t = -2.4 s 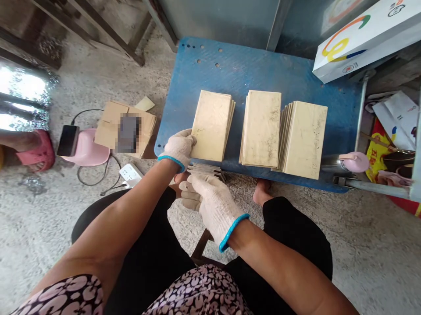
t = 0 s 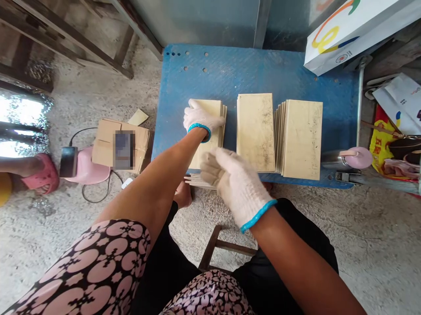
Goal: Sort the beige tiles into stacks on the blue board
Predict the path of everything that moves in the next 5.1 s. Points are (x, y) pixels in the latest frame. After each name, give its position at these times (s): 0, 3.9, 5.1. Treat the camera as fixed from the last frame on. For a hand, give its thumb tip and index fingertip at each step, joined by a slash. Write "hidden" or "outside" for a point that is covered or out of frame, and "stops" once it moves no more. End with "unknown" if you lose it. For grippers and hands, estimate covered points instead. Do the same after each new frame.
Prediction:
beige rectangular tile: hidden (235, 230) (174, 171)
left hand: (223, 122)/(194, 104) (242, 236)/(239, 239) (204, 199)/(200, 189)
right hand: (213, 145)/(214, 151) (226, 158)/(221, 161) (207, 160)/(213, 171)

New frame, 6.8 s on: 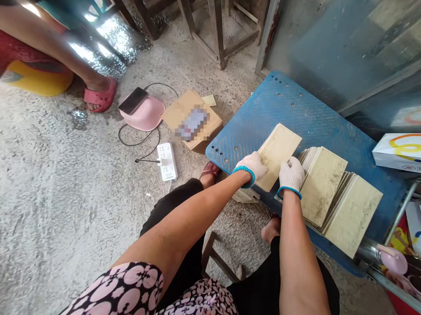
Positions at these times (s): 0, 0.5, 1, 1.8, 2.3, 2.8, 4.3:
beige rectangular tile: (276, 156) (269, 149) (269, 149) hidden hidden hidden hidden
left hand: (265, 169)/(258, 162) (280, 159)/(273, 146) (272, 154)/(270, 135) (273, 152)/(274, 138) (273, 151)/(273, 137) (271, 147)/(272, 134) (267, 148)/(268, 154)
right hand: (284, 164)/(282, 165) (302, 163)/(304, 158) (247, 204)/(247, 194) (246, 208)/(248, 206) (235, 219)/(235, 213) unknown

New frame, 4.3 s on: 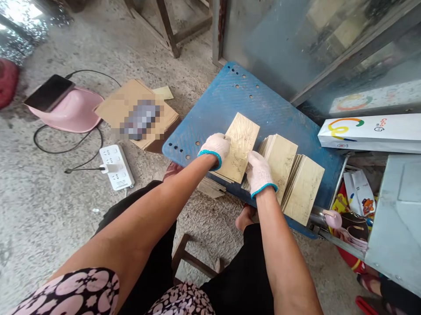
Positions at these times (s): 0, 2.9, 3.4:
left hand: (227, 141)/(229, 147) (248, 163)/(240, 170) (241, 161)/(235, 165)
right hand: (248, 153)/(247, 152) (232, 176)/(228, 178) (224, 173)/(228, 178)

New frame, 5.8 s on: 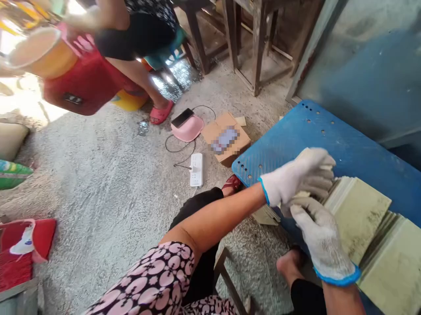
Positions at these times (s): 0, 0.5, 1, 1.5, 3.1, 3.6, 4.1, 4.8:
left hand: (293, 151)/(325, 153) (286, 134)/(322, 147) (282, 134)/(323, 147) (285, 137)/(329, 151) unknown
right hand: (290, 204)/(286, 207) (285, 194)/(283, 200) (285, 196)/(279, 197) (280, 194)/(274, 191) (273, 202)/(284, 190) (267, 202)/(266, 193) (320, 188)/(307, 198) (351, 189)/(333, 209)

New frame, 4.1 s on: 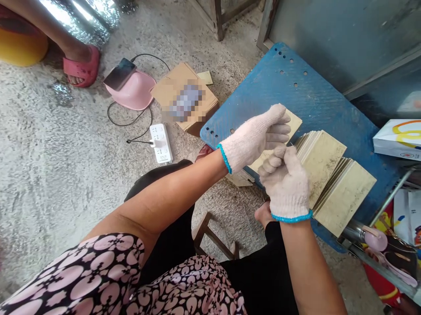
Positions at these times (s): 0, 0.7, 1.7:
right hand: (287, 146)/(274, 158) (316, 143)/(298, 164) (334, 143)/(305, 165)

